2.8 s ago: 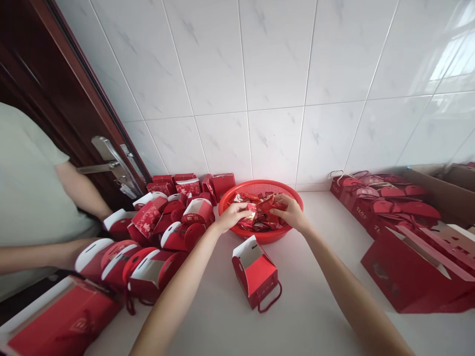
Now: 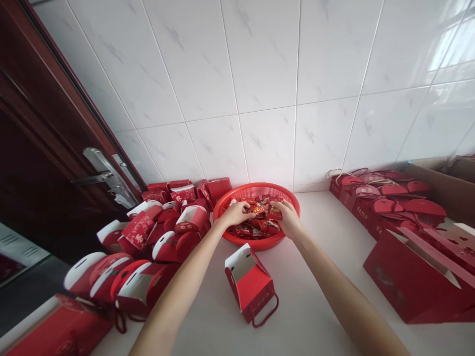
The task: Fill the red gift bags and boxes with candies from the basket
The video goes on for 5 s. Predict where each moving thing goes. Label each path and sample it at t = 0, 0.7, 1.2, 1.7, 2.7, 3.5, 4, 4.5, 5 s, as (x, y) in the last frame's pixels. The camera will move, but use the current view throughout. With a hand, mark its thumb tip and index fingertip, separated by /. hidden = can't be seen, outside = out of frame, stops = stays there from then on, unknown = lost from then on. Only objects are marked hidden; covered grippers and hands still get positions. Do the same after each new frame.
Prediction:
left hand: (254, 214)/(250, 212) (235, 213)/(246, 215) (237, 221)/(245, 215) (242, 214)/(246, 207) (249, 215)/(251, 203) (237, 209)/(246, 209) (247, 216)/(258, 204) (250, 224)/(255, 212) (254, 204)/(259, 201)

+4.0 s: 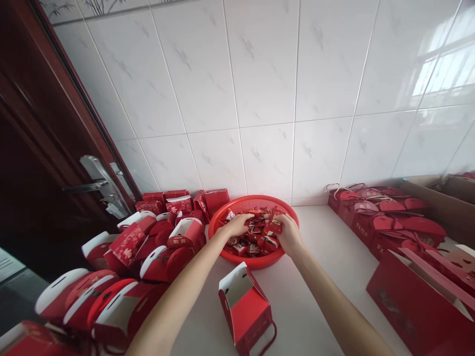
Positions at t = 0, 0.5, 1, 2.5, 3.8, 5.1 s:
handful of red wrapped candies: (273, 224) (275, 225) (273, 225) (269, 220) (266, 217) (272, 218)
left hand: (246, 229)/(257, 217) (248, 238)/(254, 225) (253, 217)/(258, 214) (258, 219)/(260, 223) (247, 209)/(252, 213) (253, 244)/(254, 245)

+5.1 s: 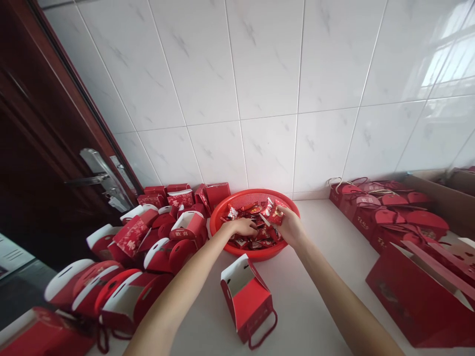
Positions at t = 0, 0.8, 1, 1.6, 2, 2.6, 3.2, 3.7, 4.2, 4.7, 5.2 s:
left hand: (254, 237)/(254, 238) (252, 223)/(255, 222) (250, 216)/(254, 212) (253, 212)/(254, 206) (254, 215)/(254, 203) (247, 225)/(254, 228) (254, 228)/(258, 228) (264, 202)/(264, 198) (258, 195)/(263, 198) (266, 216)/(264, 211) (263, 205)/(261, 201)

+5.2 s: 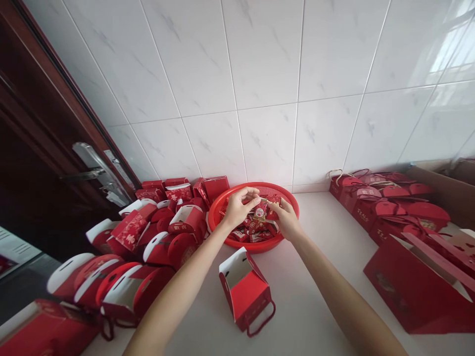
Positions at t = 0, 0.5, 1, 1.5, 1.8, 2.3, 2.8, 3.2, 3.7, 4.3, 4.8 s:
small red gift box with cord handles: (246, 290) (246, 290) (246, 290) (246, 290) (246, 290) (246, 290) (243, 298) (246, 299) (251, 290) (252, 285) (254, 285)
handful of red wrapped candies: (265, 210) (263, 209) (263, 207) (264, 208) (265, 209) (258, 216) (231, 253) (236, 258) (246, 275) (245, 281) (247, 279)
white and red wrapped candy: hidden hidden hidden (243, 206) (240, 219) (237, 265) hidden hidden hidden hidden hidden
left hand: (260, 199)/(258, 194) (253, 191)/(254, 190) (233, 212)/(241, 208) (245, 211)/(244, 196) (240, 227)/(242, 213) (237, 259)/(240, 265) (229, 268)/(233, 278) (238, 283)/(238, 273) (250, 302)/(251, 257) (251, 304)/(252, 252) (251, 302)/(249, 249)
right hand: (266, 201)/(268, 202) (265, 202)/(264, 201) (266, 200)/(266, 202) (265, 201)/(265, 202) (266, 202)/(267, 203) (258, 209)/(260, 209) (231, 251)/(234, 243) (234, 248)/(241, 247) (247, 260)/(253, 268) (245, 260)/(253, 265) (254, 268)/(243, 264)

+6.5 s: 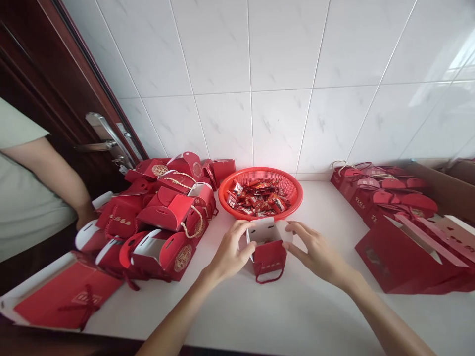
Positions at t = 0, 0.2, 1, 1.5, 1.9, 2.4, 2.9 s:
small red gift box with cord handles: (266, 250) (266, 251) (270, 251) (287, 254) (292, 257) (292, 256) (299, 255)
left hand: (252, 242)/(258, 227) (249, 243)/(255, 220) (263, 243)/(268, 233) (292, 257)/(278, 221) (295, 259)/(284, 230) (290, 241)/(272, 247) (286, 221)/(287, 213)
right hand: (283, 241)/(283, 235) (284, 240)/(288, 235) (278, 246)/(273, 250) (305, 244)/(302, 239) (313, 243)/(308, 251) (312, 238)/(309, 237) (318, 225)/(316, 215)

